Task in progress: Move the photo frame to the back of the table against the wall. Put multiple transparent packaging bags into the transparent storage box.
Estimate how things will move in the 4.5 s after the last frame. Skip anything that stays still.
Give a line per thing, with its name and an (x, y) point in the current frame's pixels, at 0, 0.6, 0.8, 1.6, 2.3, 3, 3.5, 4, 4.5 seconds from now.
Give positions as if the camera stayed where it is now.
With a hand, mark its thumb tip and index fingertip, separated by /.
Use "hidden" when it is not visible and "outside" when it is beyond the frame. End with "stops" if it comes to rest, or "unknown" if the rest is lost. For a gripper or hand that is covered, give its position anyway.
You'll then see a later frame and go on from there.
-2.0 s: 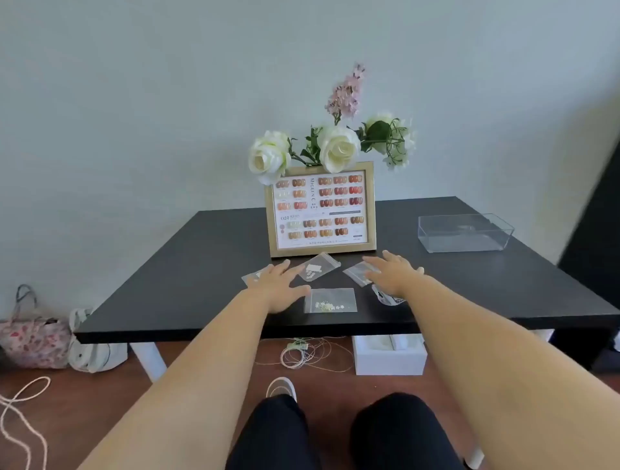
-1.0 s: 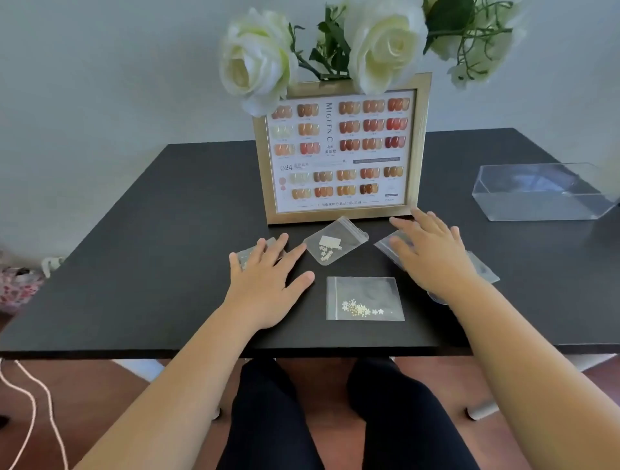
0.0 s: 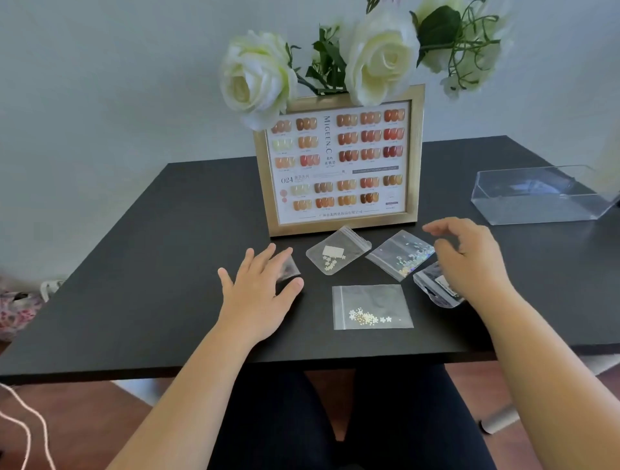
gold photo frame with nail color chart: (339, 163) (339, 163) (341, 164) (217, 175) (191, 138) (222, 131) (223, 133) stops
left hand: (297, 275)/(289, 247) (273, 217)/(252, 201) (284, 211)/(279, 191) (135, 223)/(130, 203) (137, 177)/(129, 168) (169, 159)/(166, 150) (170, 163)/(165, 152) (187, 185)/(163, 170) (276, 239)/(269, 250)
right hand: (445, 241)/(423, 226) (419, 179)/(414, 173) (417, 191)/(414, 176) (300, 193)/(295, 179) (257, 150)/(254, 139) (274, 146)/(273, 136) (277, 149)/(272, 139) (275, 178)/(277, 172) (331, 256)/(320, 240)

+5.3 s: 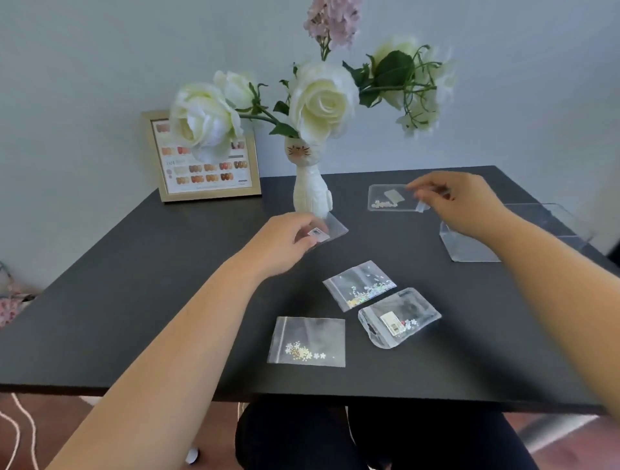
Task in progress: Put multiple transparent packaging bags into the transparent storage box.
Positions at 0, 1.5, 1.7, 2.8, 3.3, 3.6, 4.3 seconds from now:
rounded clear bag with white label and white charms: (395, 198) (513, 243) (513, 243) (513, 243) hidden hidden hidden
rounded clear pouch with hang hole and label: (399, 317) (391, 318) (402, 324) (486, 199) (533, 216) (524, 234) hidden
clear zip bag of gold flower charms: (308, 341) (308, 341) (307, 342) (353, 321) (489, 240) (505, 197) hidden
left hand: (316, 236)/(326, 229) (351, 329)/(334, 298) (323, 370)/(318, 315) (362, 314)/(381, 304) (501, 238)/(521, 218) (483, 192)/(515, 167) (449, 222)/(458, 205)
right hand: (421, 190)/(406, 190) (417, 322)/(396, 285) (422, 336)/(393, 293) (514, 213)/(495, 209) (562, 201)/(546, 196) (560, 213)/(535, 214) (572, 222)/(546, 214)

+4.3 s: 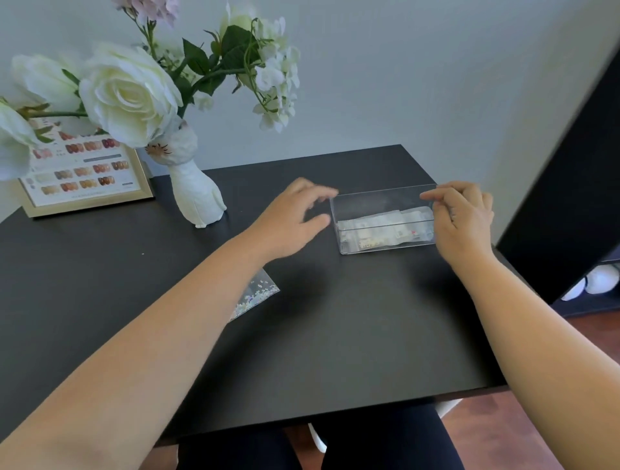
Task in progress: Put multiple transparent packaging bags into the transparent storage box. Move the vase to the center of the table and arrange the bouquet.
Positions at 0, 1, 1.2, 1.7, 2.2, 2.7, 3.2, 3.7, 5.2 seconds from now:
clear zip bag of iridescent sequins: (256, 293) (336, 197) (374, 192) hidden hidden hidden hidden hidden hidden
white cat-shaped vase: (194, 187) (194, 187) (194, 187) (194, 187) (194, 187) (194, 187) (194, 187) (189, 190) (165, 156)
bouquet of white roses and pink flowers: (136, 90) (136, 90) (136, 90) (136, 90) (136, 90) (136, 90) (136, 90) (160, 92) (196, 76)
left hand: (326, 216)/(336, 196) (315, 201)/(335, 186) (350, 187)/(374, 175) (366, 202)/(372, 198) (354, 207)/(342, 187) (251, 233)/(251, 218) (160, 226)/(166, 220) (189, 208)/(174, 180) (166, 172)/(133, 151)
right hand: (444, 204)/(422, 198) (444, 209)/(441, 190) (446, 210)/(443, 194) (451, 211)/(446, 193) (452, 212)/(444, 191) (361, 224)/(348, 223) (248, 218)/(242, 212) (208, 210)/(212, 184) (205, 171)/(224, 132)

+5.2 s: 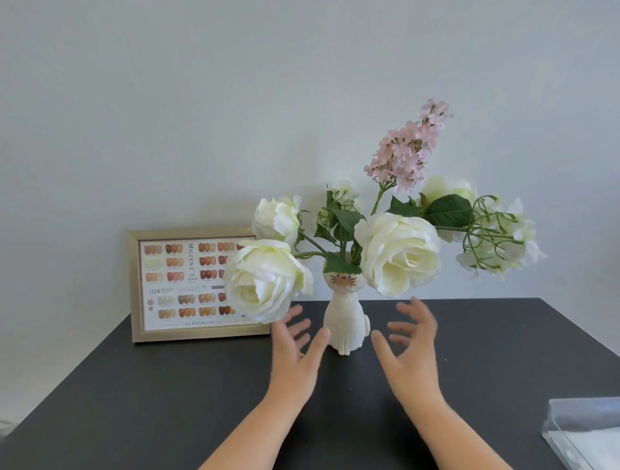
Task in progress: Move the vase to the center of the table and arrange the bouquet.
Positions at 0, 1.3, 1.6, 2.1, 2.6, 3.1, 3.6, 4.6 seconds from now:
bouquet of white roses and pink flowers: (383, 233) (373, 232) (373, 230) (369, 229) (368, 230) (363, 230) (354, 231) (350, 233)
left hand: (330, 330)/(298, 301) (327, 237)/(326, 213) (343, 227)/(341, 201) (364, 250)/(362, 226) (349, 242)/(353, 211) (274, 215)/(258, 193) (296, 198)/(297, 181) (321, 197)/(313, 194)
right hand: (370, 331)/(412, 296) (409, 256)/(408, 239) (467, 234)/(471, 233) (408, 202)/(416, 188) (370, 237)/(375, 235) (440, 229)/(455, 198) (424, 220)/(404, 205) (358, 206)/(369, 208)

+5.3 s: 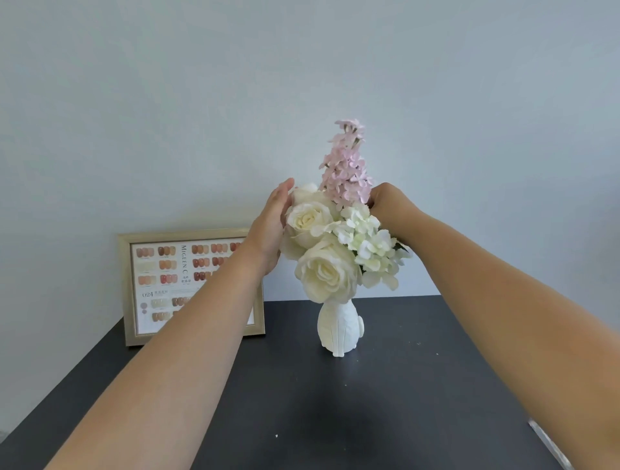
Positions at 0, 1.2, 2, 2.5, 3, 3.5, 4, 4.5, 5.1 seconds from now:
white cat-shaped vase: (339, 325) (334, 317) (335, 309) (334, 308) (336, 307) (336, 307) (336, 309) (337, 308) (334, 300)
bouquet of white roses and pink flowers: (339, 229) (343, 222) (341, 226) (339, 225) (339, 223) (347, 220) (343, 221) (348, 220) (340, 217)
left hand: (286, 185)/(298, 180) (330, 331)/(319, 307) (304, 245)/(316, 245) (275, 197)/(309, 199) (273, 174)/(305, 185) (357, 183)/(333, 174) (334, 199)/(320, 212) (335, 202)/(346, 200) (304, 318)/(299, 306)
right hand: (371, 218)/(381, 210) (349, 321)/(352, 305) (321, 327)/(347, 292) (321, 323)/(344, 292) (322, 324)/(344, 294) (322, 324)/(345, 293) (323, 324)/(345, 292) (323, 324)/(346, 292) (323, 318)/(346, 286)

